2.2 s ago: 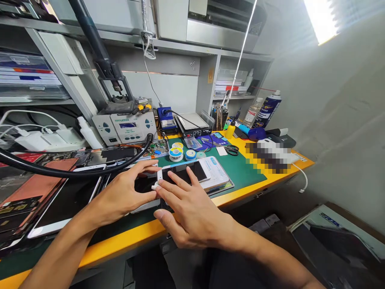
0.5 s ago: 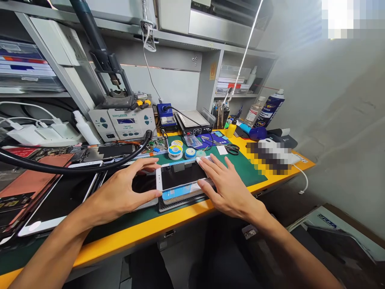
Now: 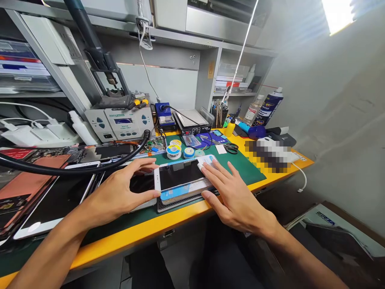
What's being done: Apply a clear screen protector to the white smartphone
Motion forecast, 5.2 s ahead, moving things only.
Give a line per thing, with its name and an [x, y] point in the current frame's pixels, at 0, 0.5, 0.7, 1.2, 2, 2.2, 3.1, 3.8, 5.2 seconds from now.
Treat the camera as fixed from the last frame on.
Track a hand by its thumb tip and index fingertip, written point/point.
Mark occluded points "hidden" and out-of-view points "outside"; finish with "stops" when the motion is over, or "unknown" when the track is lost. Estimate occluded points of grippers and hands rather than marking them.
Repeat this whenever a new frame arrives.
small white cleaning wipe: [200, 166] [196, 162] [194, 157] [194, 172] [200, 159] [197, 157] [187, 175] [187, 176] [205, 167]
right hand: [205, 192]/[200, 170] [199, 186]/[196, 165] [195, 176]/[192, 158] [204, 201]/[194, 176] [204, 183]/[198, 163] [200, 181]/[196, 159] [190, 209]/[186, 179] [193, 208]/[187, 181] [207, 194]/[202, 171]

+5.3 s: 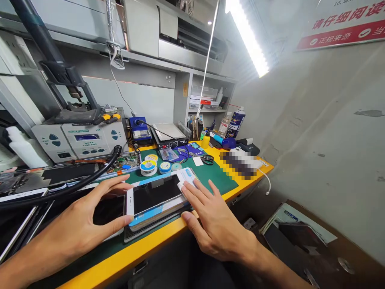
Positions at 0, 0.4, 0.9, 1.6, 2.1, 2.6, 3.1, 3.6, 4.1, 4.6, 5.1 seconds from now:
small white cleaning wipe: [180, 185] [176, 176] [162, 176] [115, 194] [118, 212] [127, 207] [170, 191] [183, 183] [173, 170] [187, 189] [175, 171]
left hand: [133, 210]/[128, 177] [133, 213]/[131, 178] [130, 219]/[130, 183] [128, 219]/[126, 174] [125, 223]/[134, 182] [127, 221]/[133, 183] [132, 214]/[134, 183] stops
right hand: [185, 215]/[179, 190] [181, 199]/[177, 179] [163, 196]/[163, 178] [115, 223]/[117, 196] [120, 252]/[119, 218] [135, 249]/[127, 213] [180, 218]/[169, 194] [188, 206]/[180, 185] [175, 189]/[173, 172] [190, 217]/[183, 192] [177, 191]/[175, 175]

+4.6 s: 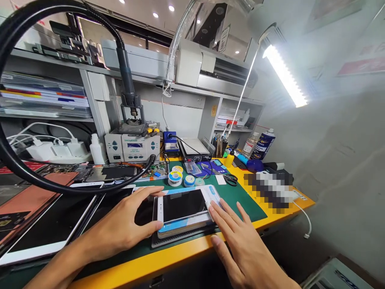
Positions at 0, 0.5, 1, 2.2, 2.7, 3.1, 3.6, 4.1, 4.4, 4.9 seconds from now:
small white cleaning wipe: [211, 206] [200, 186] [187, 187] [152, 216] [163, 210] [196, 203] [205, 197] [198, 185] [189, 186] [174, 196]
left hand: [160, 218]/[163, 188] [160, 220]/[163, 189] [159, 220]/[162, 188] [152, 231]/[165, 194] [156, 227]/[166, 191] [158, 225]/[165, 190] [160, 222]/[166, 191] [159, 225]/[165, 192] [158, 225]/[164, 189] [153, 225]/[161, 186]
right hand: [213, 239]/[206, 209] [202, 207]/[199, 190] [185, 209]/[186, 189] [149, 260]/[149, 220] [160, 258]/[160, 215] [200, 240]/[194, 207] [209, 225]/[202, 201] [197, 203]/[196, 187] [187, 208]/[187, 189] [147, 222]/[149, 197]

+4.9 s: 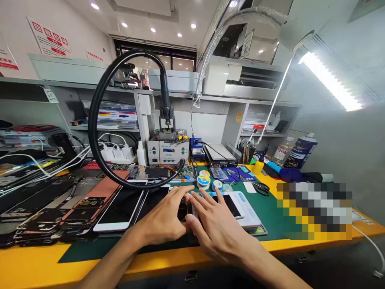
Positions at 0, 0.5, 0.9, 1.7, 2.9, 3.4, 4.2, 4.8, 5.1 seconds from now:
small white cleaning wipe: [207, 197] [191, 206] [194, 210] [244, 211] [204, 191] [191, 199] [221, 205] [235, 194] [227, 189]
left hand: [189, 221]/[194, 187] [192, 221]/[195, 190] [190, 224]/[198, 195] [196, 218]/[196, 193] [195, 219]/[195, 188] [195, 226]/[195, 186] [196, 219]/[197, 192] [196, 218]/[196, 188] [194, 216]/[198, 186]
right hand: [187, 216]/[185, 196] [191, 239]/[188, 210] [193, 249]/[189, 218] [247, 237]/[238, 212] [202, 217]/[201, 195] [193, 227]/[186, 206] [225, 236]/[217, 210] [240, 214]/[231, 199] [229, 190]/[226, 200]

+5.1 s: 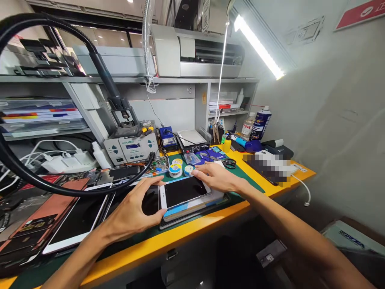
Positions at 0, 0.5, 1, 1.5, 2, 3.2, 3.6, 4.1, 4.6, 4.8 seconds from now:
white smartphone: [185, 192] [187, 178] [190, 158] [177, 158] [166, 156] [166, 156] [182, 168] [182, 169] [168, 160] [165, 159]
small white cleaning wipe: [193, 173] [191, 165] [192, 160] [193, 156] [184, 169] [182, 171] [191, 157] [191, 154] [184, 172] [182, 172]
left hand: [161, 206]/[162, 177] [161, 187]/[177, 162] [178, 151]/[177, 158] [176, 154]/[174, 158] [162, 150]/[156, 165] [159, 151]/[155, 166] [178, 161]/[178, 171] [179, 161]/[178, 172] [162, 153]/[162, 163] [159, 154]/[159, 165]
right hand: [193, 174]/[194, 183] [190, 173]/[190, 174] [194, 154]/[194, 157] [194, 152]/[187, 155] [184, 168]/[183, 168] [181, 167]/[186, 172] [190, 153]/[191, 158] [192, 151]/[193, 156] [182, 167]/[186, 172] [182, 169]/[186, 172]

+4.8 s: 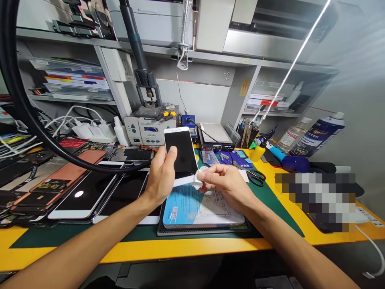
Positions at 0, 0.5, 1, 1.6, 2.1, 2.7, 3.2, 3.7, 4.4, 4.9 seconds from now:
white smartphone: [181, 156] [189, 162] [177, 154] [174, 150] [179, 151] [179, 151] [190, 164] [204, 185] [201, 190] [203, 205]
small white cleaning wipe: [198, 179] [203, 171] [200, 178] [197, 175] [189, 183] [203, 172] [207, 176] [224, 156] [226, 158] [217, 166]
left hand: [175, 147]/[172, 160] [187, 153]/[177, 165] [173, 144]/[162, 162] [169, 143]/[165, 160] [172, 146]/[169, 161] [172, 146]/[166, 161] [183, 152]/[180, 163] [204, 175]/[203, 178] [207, 174]/[210, 174] [215, 192]/[210, 194]
right hand: [198, 175]/[202, 178] [202, 169]/[205, 173] [200, 172]/[208, 178] [198, 171]/[206, 177] [187, 188]/[196, 191] [203, 170]/[207, 175] [206, 175]/[212, 177] [225, 155]/[226, 160] [227, 157]/[228, 161] [219, 165]/[219, 167]

